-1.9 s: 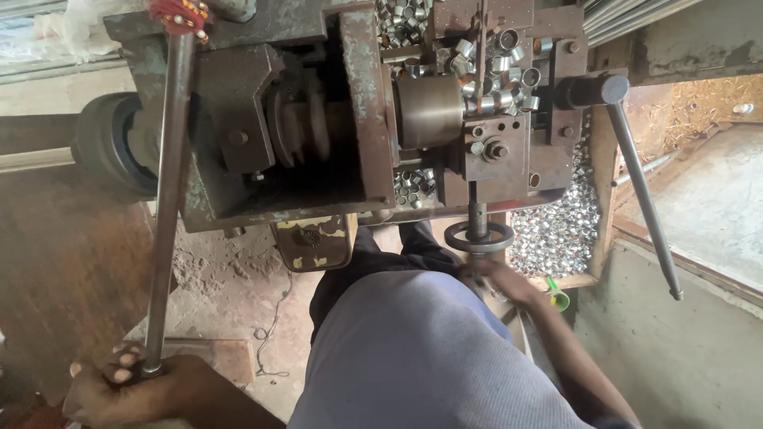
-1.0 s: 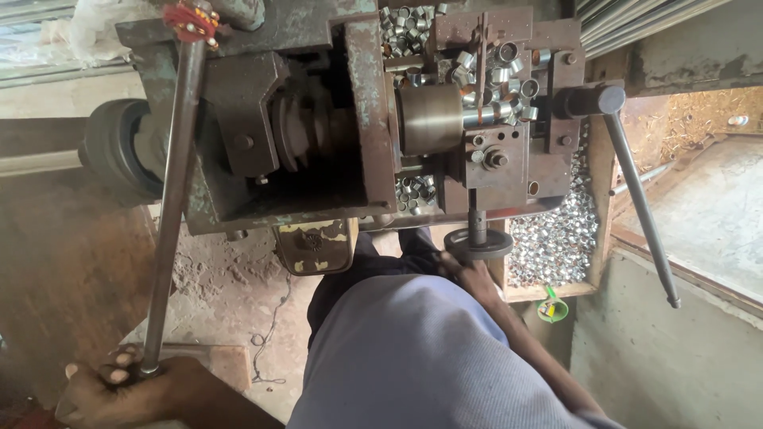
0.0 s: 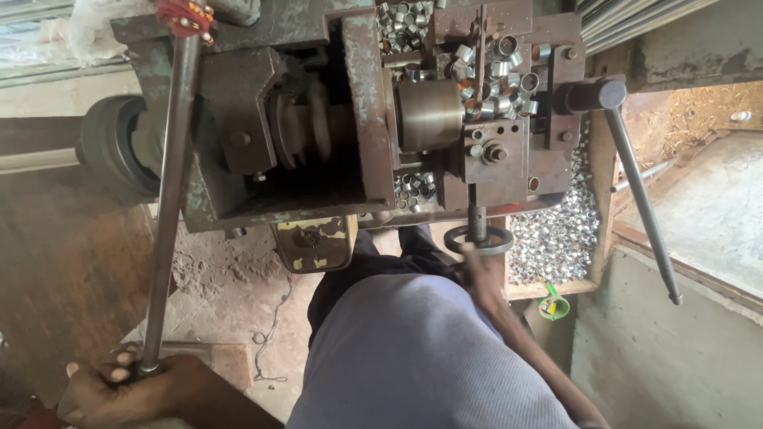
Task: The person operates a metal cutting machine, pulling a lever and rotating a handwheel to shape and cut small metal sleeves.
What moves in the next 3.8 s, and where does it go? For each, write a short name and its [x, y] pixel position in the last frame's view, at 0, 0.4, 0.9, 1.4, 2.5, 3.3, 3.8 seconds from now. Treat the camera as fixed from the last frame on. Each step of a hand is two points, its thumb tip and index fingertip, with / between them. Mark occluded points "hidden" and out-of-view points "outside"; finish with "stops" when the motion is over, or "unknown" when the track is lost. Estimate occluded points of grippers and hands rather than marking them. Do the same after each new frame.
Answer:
left hand: [100, 360]/[72, 365] [91, 360]/[91, 359] [86, 355]/[61, 362] [78, 371]/[91, 358] [92, 364]/[69, 366] [94, 360]/[64, 365] [96, 371]/[59, 367]
right hand: [478, 238]/[470, 240] [487, 270]/[471, 271] [439, 247]/[446, 243] [446, 251]/[441, 255] [446, 237]/[449, 244] [437, 249]/[447, 246] [451, 255]/[446, 256]

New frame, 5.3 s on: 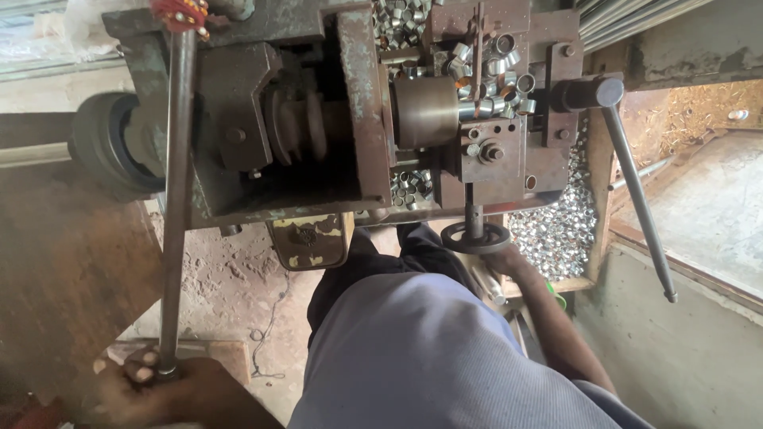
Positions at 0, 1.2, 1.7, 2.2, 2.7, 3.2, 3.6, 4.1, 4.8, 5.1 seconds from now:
long steel lever with red thread: [176, 197] [157, 195] [162, 196] [164, 196] [166, 196] [161, 198] [159, 195] [163, 194] [176, 195] [165, 194]
left hand: [137, 363]/[106, 376] [88, 364]/[60, 365] [99, 366]/[62, 370] [104, 356]/[92, 365] [96, 361]/[70, 359] [95, 365]/[63, 366] [91, 366]/[65, 366] [100, 361]/[71, 365] [129, 353]/[102, 361] [96, 355]/[64, 365]
right hand: [466, 245]/[459, 238] [528, 231]/[491, 249] [455, 243]/[454, 247] [449, 250]/[449, 237] [484, 261]/[475, 255] [510, 232]/[482, 236] [531, 229]/[492, 245] [464, 239]/[465, 238] [467, 242]/[458, 240] [474, 262]/[463, 263]

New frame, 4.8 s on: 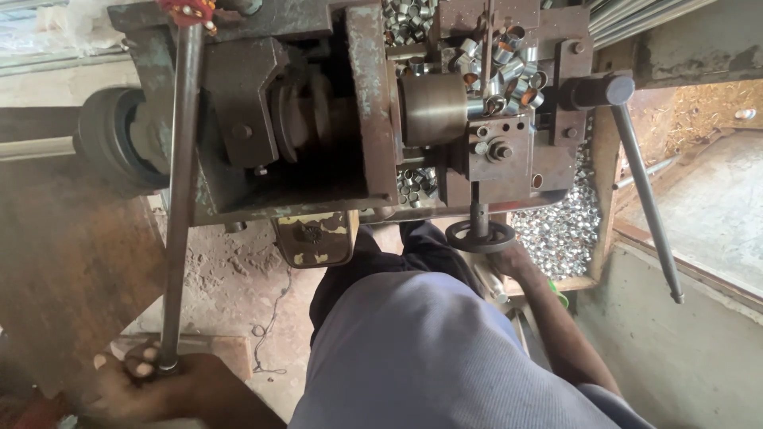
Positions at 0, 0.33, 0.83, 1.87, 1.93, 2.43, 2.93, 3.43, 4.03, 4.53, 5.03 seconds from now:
long steel lever with red thread: [180, 193] [169, 192] [162, 195] [162, 185] [163, 186] [169, 189] [163, 197] [161, 192] [163, 188] [171, 192] [168, 195]
left hand: [133, 351]/[106, 359] [100, 353]/[68, 363] [95, 360]/[69, 359] [98, 354]/[72, 352] [100, 352]/[72, 355] [116, 355]/[74, 362] [101, 359]/[70, 363] [100, 364]/[67, 364] [108, 354]/[71, 362] [123, 348]/[91, 362] [100, 356]/[72, 361]
right hand: [470, 242]/[461, 240] [477, 261]/[466, 262] [516, 236]/[486, 241] [487, 239]/[478, 240] [501, 247]/[490, 250] [451, 238]/[458, 242] [446, 253]/[447, 246] [534, 230]/[497, 246] [437, 239]/[444, 245] [451, 241]/[452, 237] [499, 251]/[491, 246]

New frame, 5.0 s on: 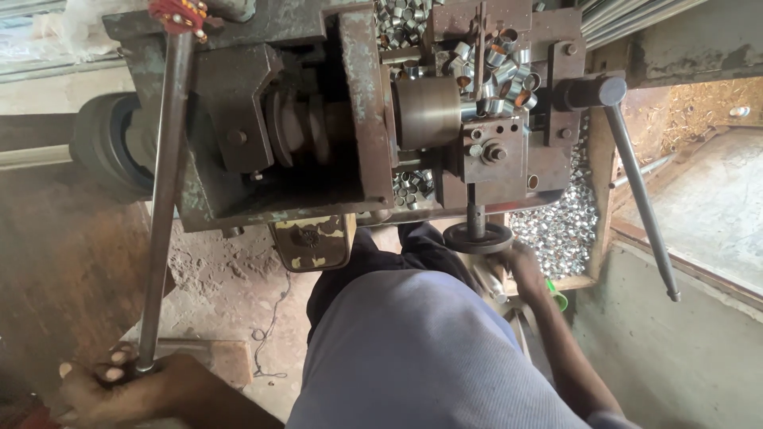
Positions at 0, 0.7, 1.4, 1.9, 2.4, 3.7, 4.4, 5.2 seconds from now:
left hand: [95, 360]/[66, 365] [95, 363]/[73, 360] [102, 356]/[70, 361] [128, 358]/[106, 360] [94, 357]/[66, 363] [107, 355]/[80, 360] [132, 357]/[88, 367] [93, 358]/[70, 365]
right hand: [497, 251]/[489, 246] [529, 232]/[491, 243] [443, 246]/[438, 243] [463, 240]/[462, 229] [484, 244]/[481, 240] [452, 242]/[452, 236] [470, 239]/[463, 230] [513, 232]/[484, 247]

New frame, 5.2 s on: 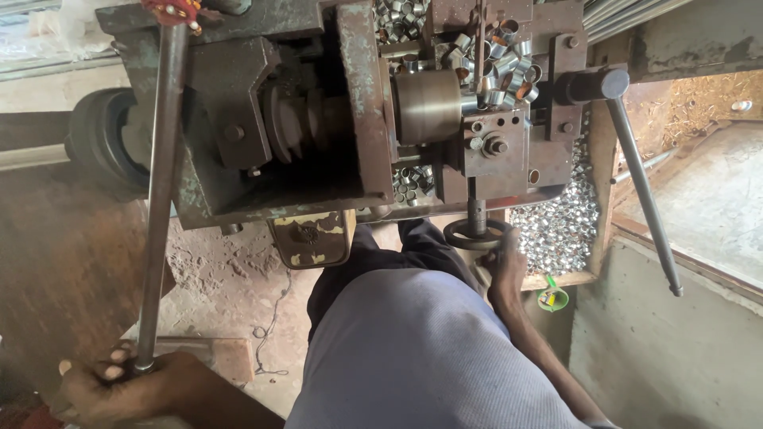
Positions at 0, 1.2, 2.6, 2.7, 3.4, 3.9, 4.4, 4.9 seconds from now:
left hand: [94, 360]/[70, 367] [102, 356]/[70, 365] [99, 361]/[68, 363] [99, 363]/[71, 365] [108, 358]/[73, 362] [134, 358]/[102, 369] [102, 362]/[84, 357] [97, 357]/[75, 364]
right hand: [514, 230]/[486, 246] [494, 241]/[484, 238] [531, 227]/[494, 243] [536, 226]/[497, 243] [442, 234]/[450, 236] [458, 232]/[464, 234] [489, 242]/[484, 228] [529, 225]/[498, 231]

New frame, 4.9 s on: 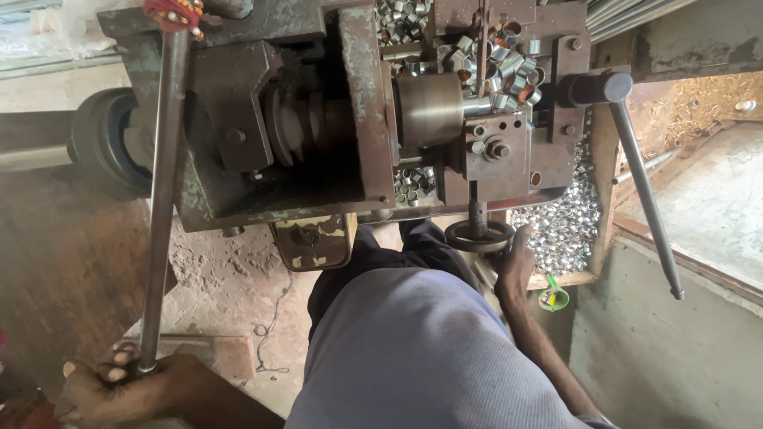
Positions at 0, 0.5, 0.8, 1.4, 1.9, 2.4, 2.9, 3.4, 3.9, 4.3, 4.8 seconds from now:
long steel lever with red thread: [162, 197] [161, 194] [163, 191] [160, 190] [174, 198] [158, 220] [165, 212] [165, 206] [172, 219] [170, 220] [166, 216]
black handwheel: [479, 235] [480, 233] [479, 230] [472, 227] [458, 217] [432, 264] stops
pile of small metal sleeves: [503, 69] [503, 69] [503, 69] [503, 69] [503, 69] [503, 69] [503, 69] [447, 76] [445, 66] [448, 74] [447, 74]
left hand: [93, 360]/[71, 367] [105, 356]/[69, 367] [103, 356]/[78, 361] [125, 354]/[99, 363] [158, 338]/[149, 339] [200, 338]/[173, 318] [209, 332]/[192, 316] [214, 331]/[196, 315] [217, 328]/[199, 313] [217, 330]/[198, 316] [211, 333]/[193, 318]
right hand: [528, 229]/[496, 234] [540, 226]/[504, 253] [442, 238]/[446, 248] [496, 246]/[481, 237] [476, 230]/[475, 226] [504, 182]/[528, 102] [487, 141]/[503, 17] [489, 99]/[468, 15] [487, 80]/outside [488, 78]/[469, 26] [457, 75]/[454, 23]

